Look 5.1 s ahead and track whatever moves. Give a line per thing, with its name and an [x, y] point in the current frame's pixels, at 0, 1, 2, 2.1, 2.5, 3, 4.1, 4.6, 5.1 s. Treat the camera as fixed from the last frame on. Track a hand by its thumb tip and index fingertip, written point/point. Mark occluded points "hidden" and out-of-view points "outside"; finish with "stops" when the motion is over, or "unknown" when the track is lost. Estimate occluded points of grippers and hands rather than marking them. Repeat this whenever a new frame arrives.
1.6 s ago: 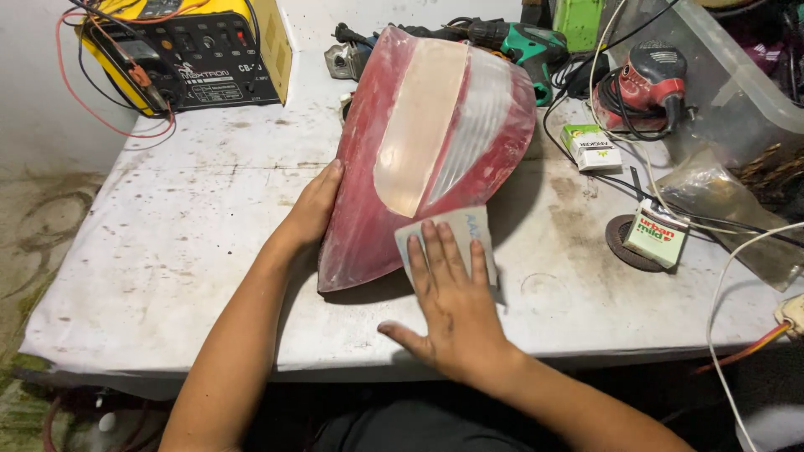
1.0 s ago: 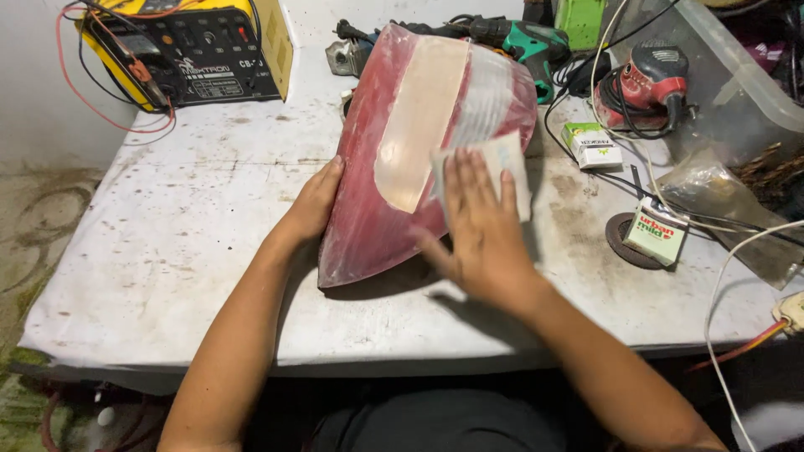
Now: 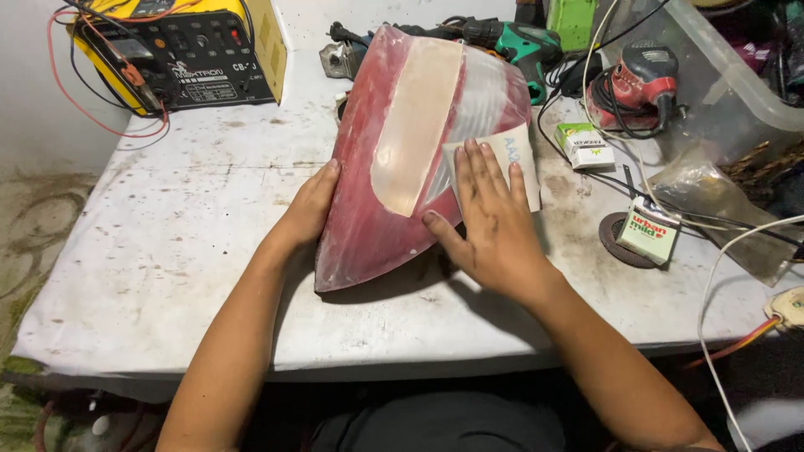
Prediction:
sandpaper sheet: [492, 173] [498, 156] [496, 150] [483, 180] [482, 134] [467, 134] [445, 150] [441, 149] [455, 134]
right hand: [428, 217]/[458, 150] [431, 202]/[464, 133] [428, 190]/[463, 123] [403, 240]/[452, 157] [416, 189]/[445, 111] [415, 205]/[425, 121] [401, 219]/[402, 145] [404, 213]/[392, 150] [426, 188]/[406, 143]

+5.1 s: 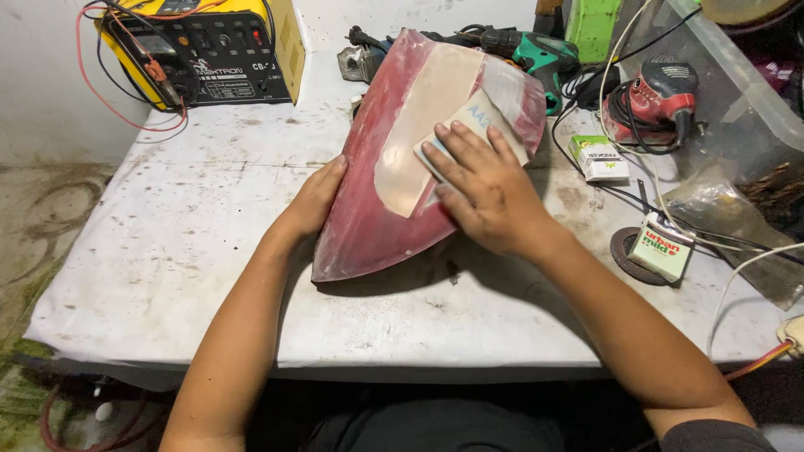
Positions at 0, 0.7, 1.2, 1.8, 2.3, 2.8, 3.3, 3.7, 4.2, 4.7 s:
sandpaper sheet: [471, 141] [398, 220] [418, 200] [393, 240] [419, 212] [495, 140] [464, 174] [428, 170] [439, 135] [452, 147]
left hand: [347, 159]/[363, 155] [349, 159]/[363, 156] [345, 160]/[358, 156] [345, 157]/[360, 154] [348, 159]/[366, 155] [346, 158]/[360, 151] [344, 155]/[362, 151] [341, 157]/[356, 153] [345, 159]/[359, 154] [347, 154]/[354, 141]
right hand: [439, 193]/[422, 147] [378, 279]/[349, 246] [398, 260]/[370, 230] [373, 304]/[351, 268] [402, 266]/[377, 241] [502, 197]/[439, 164] [477, 243]/[415, 203] [411, 221]/[380, 193] [412, 179]/[386, 150] [420, 193]/[397, 157]

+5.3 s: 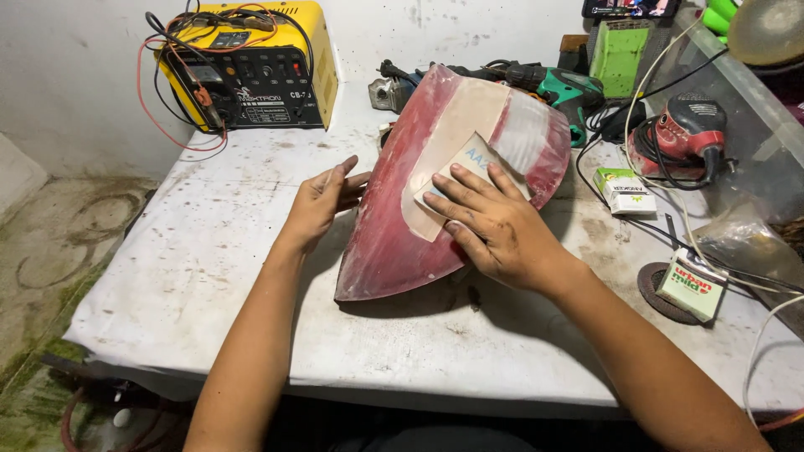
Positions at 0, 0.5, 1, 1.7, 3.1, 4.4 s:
sandpaper sheet: [472, 185] [431, 225] [445, 210] [429, 227] [442, 229] [412, 281]
left hand: [344, 165]/[359, 156] [388, 205]/[365, 165] [382, 205]/[369, 165] [378, 195]/[370, 159] stops
right hand: [449, 226]/[423, 196] [415, 276]/[389, 250] [425, 255]/[403, 229] [414, 281]/[389, 255] [410, 278]/[385, 244] [376, 373]/[353, 288]

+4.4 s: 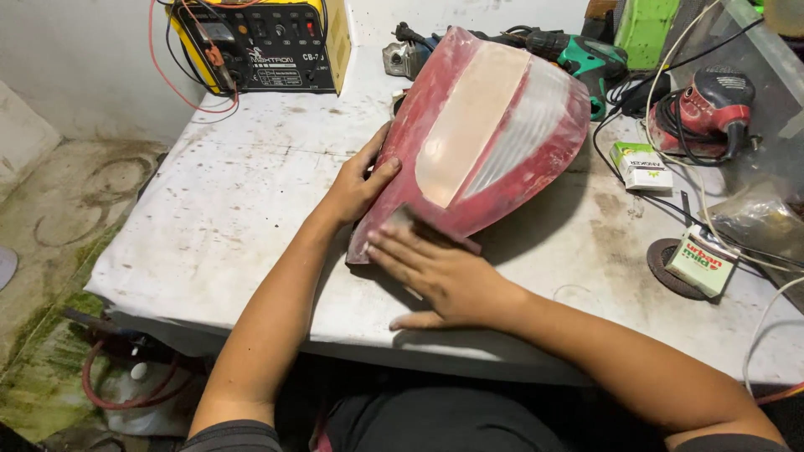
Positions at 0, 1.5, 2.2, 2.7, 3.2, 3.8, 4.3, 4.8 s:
red car tail light: [465, 144] [465, 138] [470, 148] [473, 149] [475, 148] [473, 148] [490, 167] [526, 172]
sandpaper sheet: [425, 245] [447, 189] [565, 125] [566, 124] [568, 124] [565, 123] [594, 115] [615, 112]
left hand: [396, 159]/[390, 122] [391, 151]/[382, 119] [446, 157]/[397, 79] [434, 211]/[386, 106] [430, 232]/[391, 112] [431, 235]/[399, 114] [433, 220]/[413, 129] [430, 178]/[428, 130]
right hand: [387, 332]/[367, 249] [419, 230]/[397, 195] [532, 142]/[520, 108] [531, 143]/[520, 110] [533, 143]/[521, 111] [529, 142]/[519, 111] [556, 132]/[544, 104] [605, 114]/[594, 96]

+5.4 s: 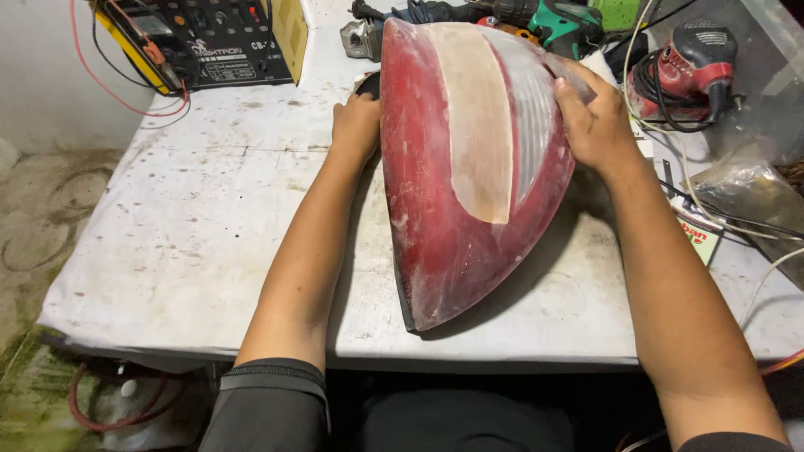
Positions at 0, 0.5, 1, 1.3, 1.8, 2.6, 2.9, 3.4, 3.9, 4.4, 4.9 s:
red car tail light: [475, 166] [476, 162] [476, 165] [475, 162] [470, 160] [472, 167] [472, 166] [469, 168] [469, 167] [470, 167] [429, 159]
sandpaper sheet: [575, 75] [575, 72] [573, 73] [574, 73] [570, 75] [574, 70] [572, 73] [575, 70] [578, 72] [575, 74] [590, 52]
round wool buffing pad with black back: [372, 90] [407, 17] [418, 101] [445, 239] [370, 299] [462, 138] [482, 249] [516, 133] [520, 218] [526, 183] [455, 275]
left hand: [378, 112]/[384, 113] [419, 54]/[415, 16] [448, 160]/[475, 118] [465, 297]/[486, 248] [326, 333]/[363, 307] [506, 197]/[527, 153] [493, 316]/[530, 282] [550, 200]/[566, 147] [533, 309]/[556, 245] [542, 274]/[565, 200] [442, 331]/[475, 290]
right hand: [560, 82]/[547, 61] [560, 80]/[546, 59] [557, 79]/[547, 61] [559, 81]/[545, 60] [558, 80]/[542, 60] [565, 72]/[547, 48] [564, 76]/[544, 50] [569, 72]/[549, 50] [568, 73]/[548, 48] [569, 75]/[546, 50] [592, 59]/[577, 37]

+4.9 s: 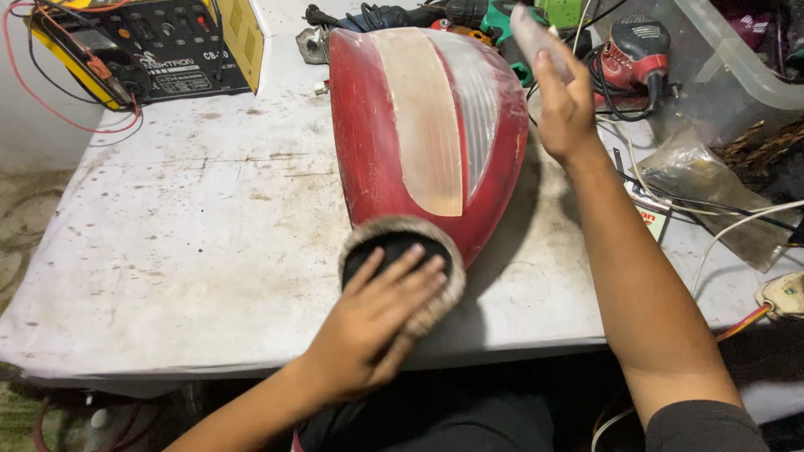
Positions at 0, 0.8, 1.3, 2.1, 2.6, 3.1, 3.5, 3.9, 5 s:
sandpaper sheet: [540, 44] [312, 58] [254, 105] [261, 71] [278, 127] [322, 179] [341, 167] [358, 144] [363, 151]
round wool buffing pad with black back: [402, 270] [265, 95] [216, 67] [198, 82] [254, 111] [292, 161] [310, 153] [345, 209] [256, 169]
left hand: [414, 327]/[443, 283] [234, 97]/[245, 32] [147, 64]/[181, 13] [145, 109]/[166, 76] [233, 108]/[263, 86] [302, 177]/[313, 146] [335, 197]/[316, 171] [350, 229]/[368, 215] [269, 173]/[237, 121]
right hand: [542, 50]/[527, 29] [284, 116]/[279, 35] [240, 164]/[201, 108] [184, 68]/[176, 20] [289, 156]/[256, 92] [315, 204]/[296, 138] [342, 190]/[329, 144] [348, 219]/[342, 152] [400, 107]/[343, 112]

